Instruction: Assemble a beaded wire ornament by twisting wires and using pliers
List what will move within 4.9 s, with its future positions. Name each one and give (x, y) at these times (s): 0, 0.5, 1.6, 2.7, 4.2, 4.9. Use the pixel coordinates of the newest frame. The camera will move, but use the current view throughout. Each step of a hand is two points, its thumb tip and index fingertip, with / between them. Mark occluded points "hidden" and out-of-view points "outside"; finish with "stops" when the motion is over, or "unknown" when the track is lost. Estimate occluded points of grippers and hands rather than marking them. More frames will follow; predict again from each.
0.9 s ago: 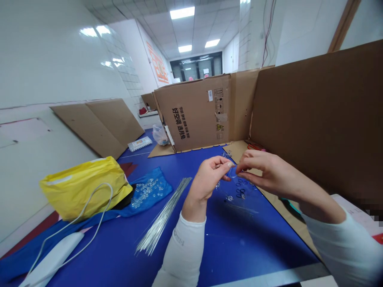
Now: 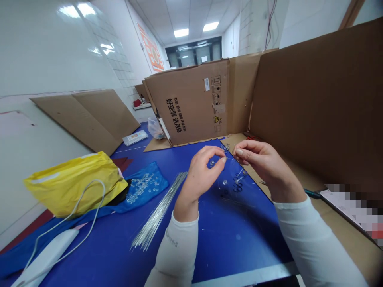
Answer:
beaded wire ornament: (229, 171) (230, 176) (225, 179) (229, 180) stops
left hand: (224, 158)/(227, 160) (233, 160)/(232, 162) (235, 164)/(231, 168) (235, 160)/(230, 163) stops
right hand: (235, 152)/(236, 156) (234, 152)/(235, 157) (224, 158)/(231, 162) (232, 162)/(234, 168) (233, 167)/(236, 171) (237, 163)/(238, 170)

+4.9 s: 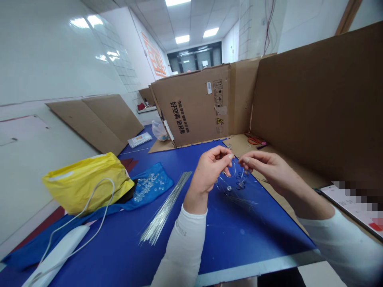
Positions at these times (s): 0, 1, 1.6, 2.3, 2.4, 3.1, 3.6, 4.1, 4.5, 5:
beaded wire ornament: (232, 173) (216, 168) (212, 170) (214, 174) (213, 174) (212, 173) (208, 169) (199, 167) (200, 167) (202, 180)
green-handled needle-nose pliers: (311, 190) (277, 174) (225, 151) (230, 150) (229, 151) (229, 151) (239, 150) (227, 161) (230, 159) (235, 167)
left hand: (236, 154)/(232, 157) (218, 150)/(215, 152) (216, 153)/(213, 155) (211, 149)/(208, 153) (211, 149)/(208, 153) (211, 149)/(209, 152) (206, 147)/(204, 150) (192, 146)/(192, 149) (196, 147)/(195, 150) (194, 153)/(193, 159)
right hand: (240, 159)/(241, 167) (273, 176)/(271, 178) (220, 162)/(218, 157) (223, 160)/(222, 155) (223, 161)/(222, 156) (223, 161)/(222, 157) (233, 156)/(230, 151) (224, 167)/(222, 161) (227, 166)/(224, 159) (233, 175)/(225, 166)

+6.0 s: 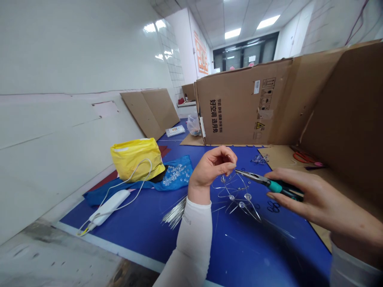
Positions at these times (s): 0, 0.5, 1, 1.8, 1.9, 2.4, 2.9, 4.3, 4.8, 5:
beaded wire ornament: (236, 192) (235, 191) (235, 195) (235, 198) (234, 196) (230, 194) (233, 195) (248, 189) (250, 185) (251, 185)
green-handled needle-nose pliers: (274, 187) (277, 185) (273, 190) (266, 191) (263, 189) (262, 188) (270, 189) (334, 198) stops
left hand: (237, 166)/(232, 164) (234, 167)/(230, 168) (234, 171)/(232, 172) (227, 172)/(221, 173) (224, 169)/(218, 171) (220, 168)/(217, 170) (229, 169)/(224, 170) (250, 168)/(246, 166) (254, 173)/(253, 170) (255, 174)/(253, 171)
right hand: (269, 195)/(262, 184) (273, 195)/(264, 182) (269, 198)/(263, 187) (261, 199)/(254, 188) (258, 198)/(251, 188) (258, 197)/(251, 185) (266, 198)/(258, 186) (276, 161)/(273, 166) (255, 175)/(253, 173) (255, 177)/(255, 180)

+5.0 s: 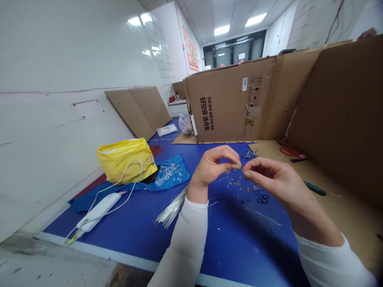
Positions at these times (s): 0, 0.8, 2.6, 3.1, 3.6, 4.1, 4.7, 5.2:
beaded wire ornament: (238, 180) (239, 174) (235, 173) (235, 177) (235, 186) (233, 189) (233, 190) (234, 184)
green-handled needle-nose pliers: (309, 187) (309, 187) (289, 183) (275, 166) (274, 179) (273, 182) (273, 183) (269, 180)
left hand: (242, 169)/(240, 166) (246, 165)/(243, 166) (231, 152)/(231, 154) (233, 155)/(234, 159) (236, 163)/(238, 167) (235, 167)/(235, 171) (236, 168)/(234, 174) (233, 165)/(232, 169)
right hand: (242, 172)/(243, 175) (250, 168)/(248, 172) (286, 181)/(293, 185) (267, 174)/(262, 164) (269, 187)/(258, 176) (267, 190)/(256, 180) (266, 190)/(256, 182) (264, 189)/(255, 179)

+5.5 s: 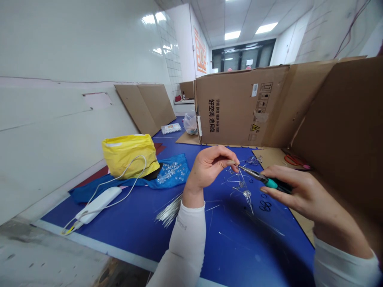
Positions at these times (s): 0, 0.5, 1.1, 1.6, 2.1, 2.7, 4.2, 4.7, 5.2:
beaded wire ornament: (242, 183) (239, 179) (234, 181) (235, 188) (236, 190) (238, 189) (238, 183) (241, 181) (243, 182)
green-handled needle-nose pliers: (271, 183) (250, 178) (253, 179) (265, 183) (266, 185) (261, 185) (255, 173) (295, 188) (321, 198)
left hand: (238, 163)/(236, 162) (232, 151)/(228, 154) (231, 154)/(228, 157) (236, 162)/(234, 166) (237, 166)/(238, 171) (236, 165)/(233, 166) (229, 151)/(228, 155) (232, 153)/(231, 156) (235, 157)/(234, 160)
right hand: (262, 189)/(257, 181) (249, 182)/(247, 176) (253, 184)/(250, 180) (260, 190)/(256, 181) (261, 192)/(257, 184) (257, 193)/(253, 184) (256, 175)/(254, 171) unknown

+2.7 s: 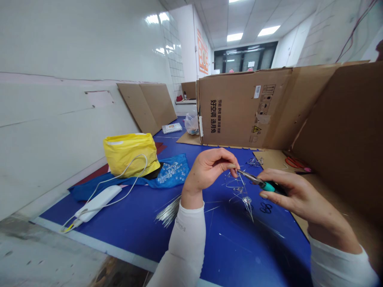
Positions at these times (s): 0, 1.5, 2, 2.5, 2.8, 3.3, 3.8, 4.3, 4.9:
beaded wire ornament: (241, 190) (241, 184) stops
green-handled needle-nose pliers: (267, 187) (261, 174) (300, 190) (324, 201) stops
left hand: (240, 166)/(236, 167) (232, 151)/(231, 156) (235, 154)/(233, 157) (237, 158)/(237, 161) (242, 161)/(241, 163) (245, 165)/(244, 168) (247, 168)/(245, 171) (246, 165)/(245, 168) (247, 163)/(244, 165)
right hand: (259, 195)/(255, 185) (258, 177)/(256, 172) unknown

